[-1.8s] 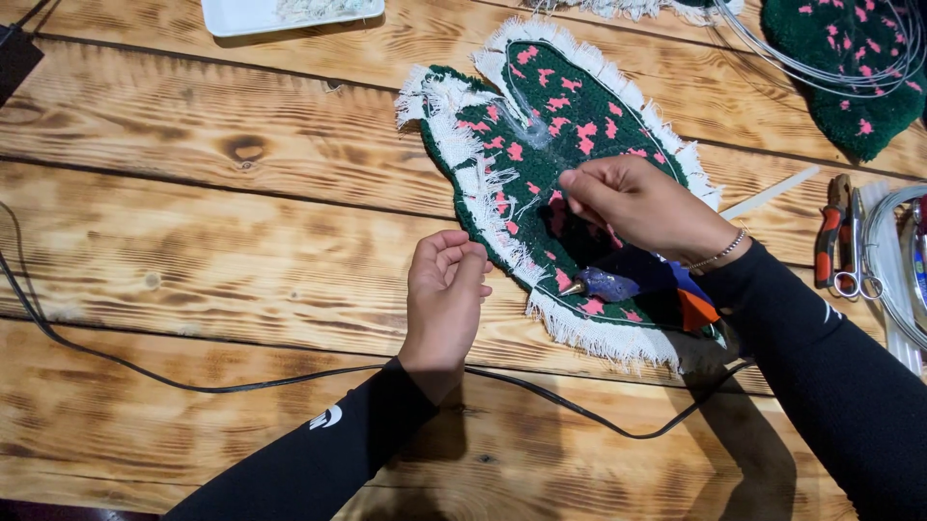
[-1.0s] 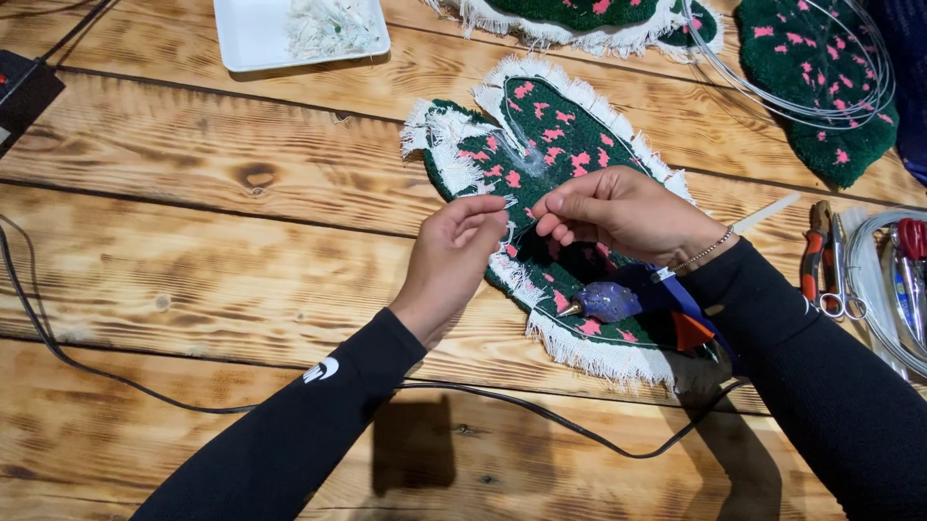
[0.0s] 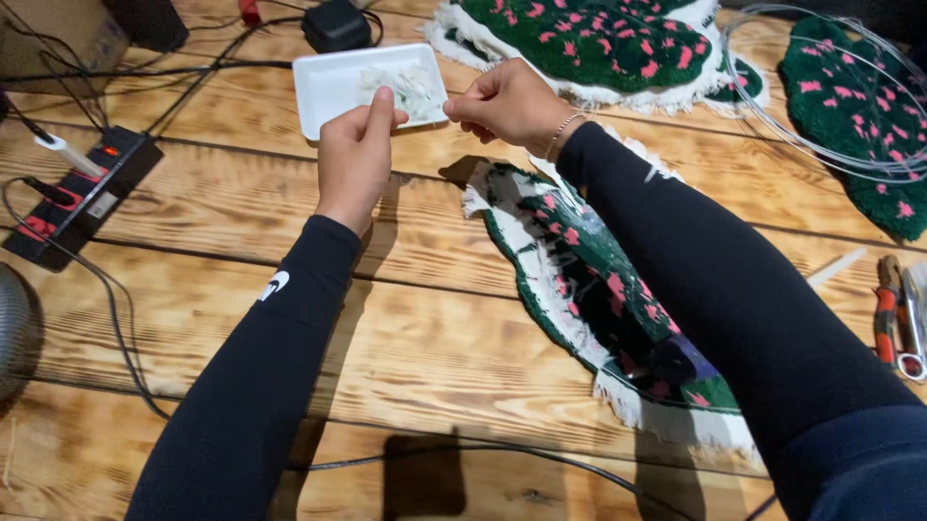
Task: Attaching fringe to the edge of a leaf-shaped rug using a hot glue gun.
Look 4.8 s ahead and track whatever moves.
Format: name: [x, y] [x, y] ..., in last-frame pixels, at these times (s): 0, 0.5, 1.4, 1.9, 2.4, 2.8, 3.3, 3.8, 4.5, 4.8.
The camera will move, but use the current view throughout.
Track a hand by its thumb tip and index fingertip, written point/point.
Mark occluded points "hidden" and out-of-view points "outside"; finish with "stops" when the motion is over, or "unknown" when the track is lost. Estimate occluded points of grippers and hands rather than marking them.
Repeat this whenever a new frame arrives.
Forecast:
white tray of thread scraps: [368, 87] [390, 110] [360, 190] [355, 221] stops
blue hot glue gun: [688, 357] [688, 357] [688, 357] [688, 357] [688, 357] [688, 357] [752, 338] [768, 327] [757, 313] [759, 315]
green and pink leaf rug with white fringe: [587, 275] [587, 275] [587, 275] [587, 275] [587, 275] [587, 275] [587, 275] [587, 275] [682, 348] [681, 346]
left hand: [388, 94]/[409, 124] [379, 126]/[370, 123] [312, 236]/[290, 216] [372, 197]/[366, 199] [437, 217]/[431, 207] [579, 353]/[556, 357] [609, 371]/[580, 358] [611, 370]/[583, 359] stops
right hand: [444, 103]/[470, 129] [437, 106]/[430, 96] [390, 154]/[394, 165] [391, 194]/[394, 183] [509, 164]/[524, 181] [794, 326]/[795, 316] [776, 357]/[777, 341] [791, 351]/[795, 328] [783, 341]/[804, 302] [785, 342]/[807, 306]

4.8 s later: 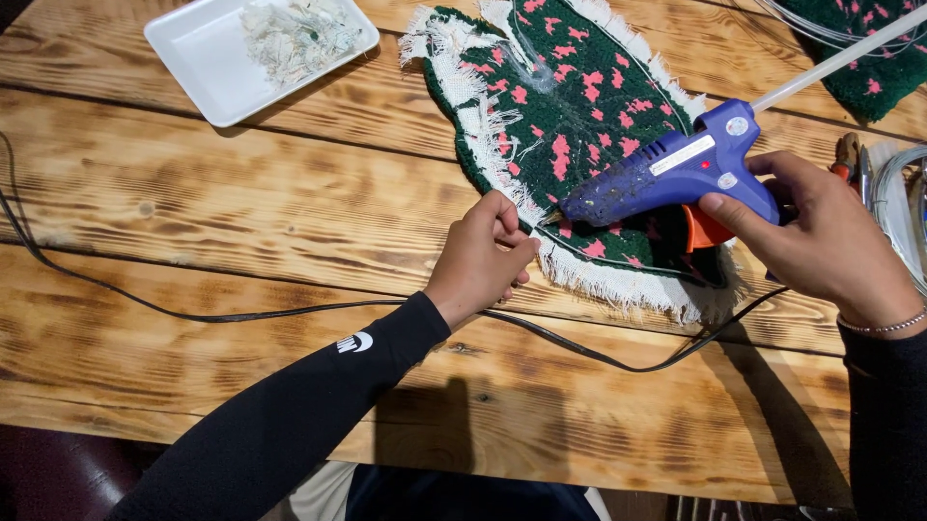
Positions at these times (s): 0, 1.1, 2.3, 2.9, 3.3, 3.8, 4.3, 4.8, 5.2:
blue hot glue gun: [684, 168] [680, 178] [679, 176] [692, 171] [718, 186] [724, 192] [716, 194] [709, 195] [719, 196]
green and pink leaf rug with white fringe: [572, 130] [574, 144] stops
right hand: [709, 208]/[738, 179] [719, 211]/[752, 183] [720, 205]/[759, 173] [733, 207]/[762, 181] [752, 222]/[752, 208] [748, 239]/[723, 229] [738, 250]/[719, 232] [730, 250]/[727, 237] [739, 252]/[725, 231]

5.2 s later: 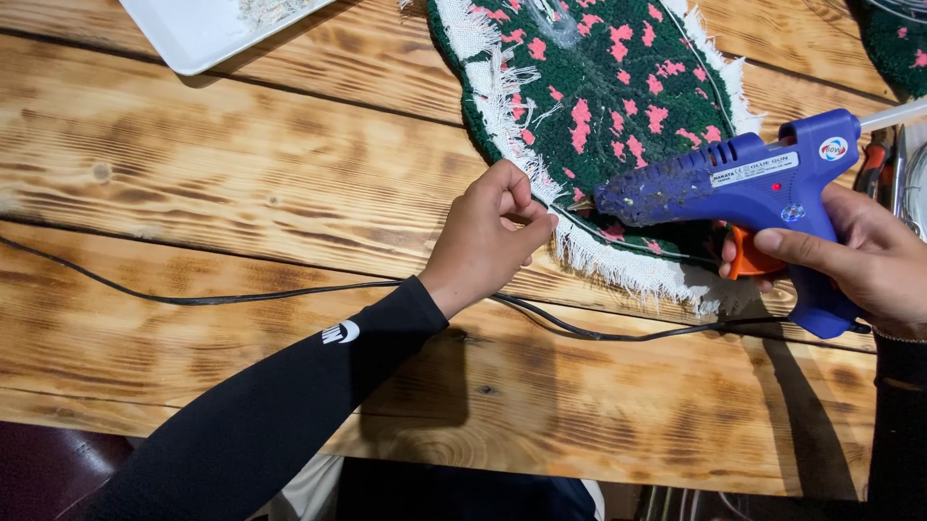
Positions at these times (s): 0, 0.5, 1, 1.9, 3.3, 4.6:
blue hot glue gun: [753, 182] [758, 189] [787, 194] [739, 210] [786, 157] [786, 157]
left hand: [554, 218]/[519, 206] [554, 219]/[519, 207] [546, 226]/[532, 209] [536, 243]/[561, 225] [533, 258]/[568, 232] [535, 234]/[525, 222]
right hand: [761, 241]/[746, 215] [766, 245]/[746, 225] [798, 247]/[772, 223] [771, 246]/[791, 216] [579, 245]/[593, 224] [567, 218]/[583, 208]

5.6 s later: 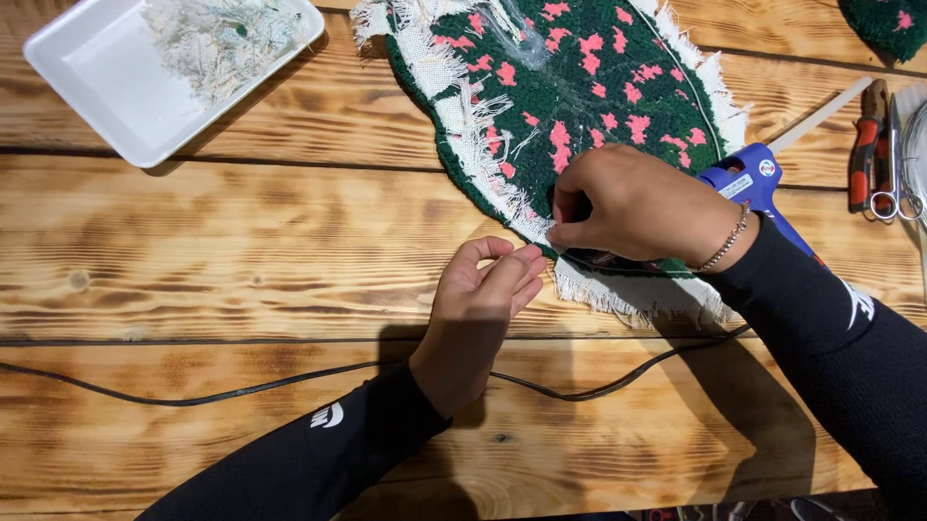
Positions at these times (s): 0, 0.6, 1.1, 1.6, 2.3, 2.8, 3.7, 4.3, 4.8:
left hand: [522, 256]/[517, 250] [517, 250]/[528, 249] [500, 248]/[506, 245] [500, 242]/[507, 237] [494, 238]/[504, 234] [497, 239]/[510, 234] [492, 235]/[503, 230] stops
right hand: [551, 242]/[577, 226] [557, 243]/[578, 228] [560, 243]/[571, 225] [559, 239]/[582, 228] [541, 239]/[570, 230] [541, 232]/[566, 221] [540, 231]/[564, 217] [539, 230]/[563, 219] [529, 228]/[570, 225]

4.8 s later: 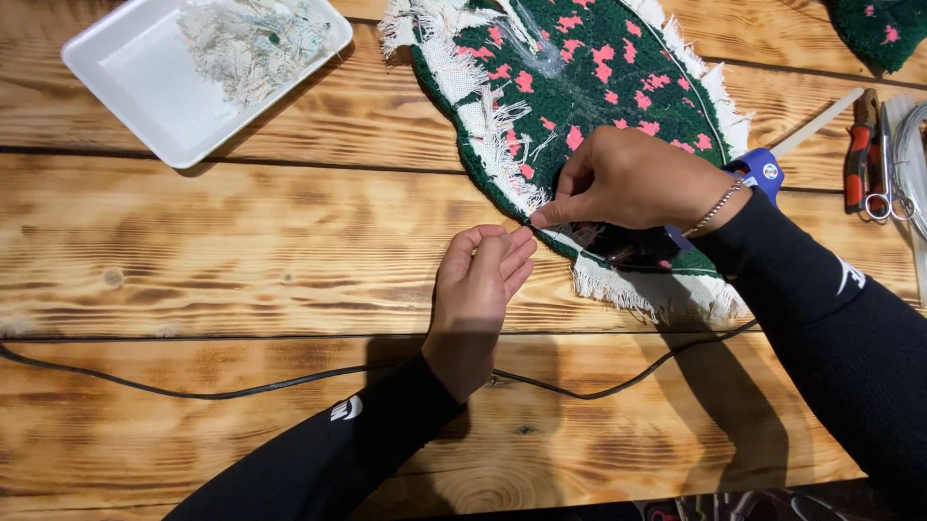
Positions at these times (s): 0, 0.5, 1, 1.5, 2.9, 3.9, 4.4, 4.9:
left hand: [494, 234]/[508, 231] [495, 236]/[509, 231] [495, 237]/[513, 230] [490, 236]/[511, 230] [474, 233]/[496, 224] [473, 234]/[495, 224] [474, 232]/[495, 224] [526, 263]/[533, 219]
right hand: [536, 225]/[575, 222] [540, 223]/[572, 212] [548, 215]/[563, 219] [535, 222]/[567, 215] [544, 230]/[573, 219] [552, 229]/[569, 216] [586, 187]/[569, 185] [652, 117]/[673, 139]

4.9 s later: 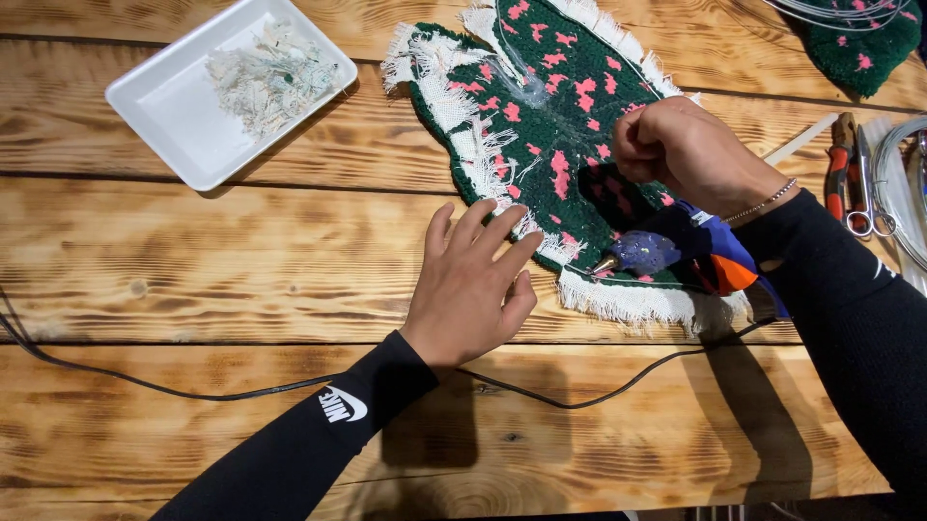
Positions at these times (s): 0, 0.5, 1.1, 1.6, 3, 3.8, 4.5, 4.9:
white tray of thread scraps: [232, 93] [232, 93] [232, 93] [232, 93] [253, 119] [268, 117] stops
left hand: [523, 274]/[528, 233] [528, 273]/[534, 219] [518, 274]/[525, 201] [515, 275]/[537, 209] [200, 77]/[184, 68] [249, 66]/[249, 49] [274, 71]/[263, 48] [261, 57]/[261, 72]
right hand: [638, 138]/[658, 157] [573, 190]/[557, 199] [570, 189]/[551, 198] [566, 166]/[549, 184] [264, 72]/[309, 85] [268, 55]/[264, 77] [303, 54]/[288, 58] [334, 34]/[313, 46]

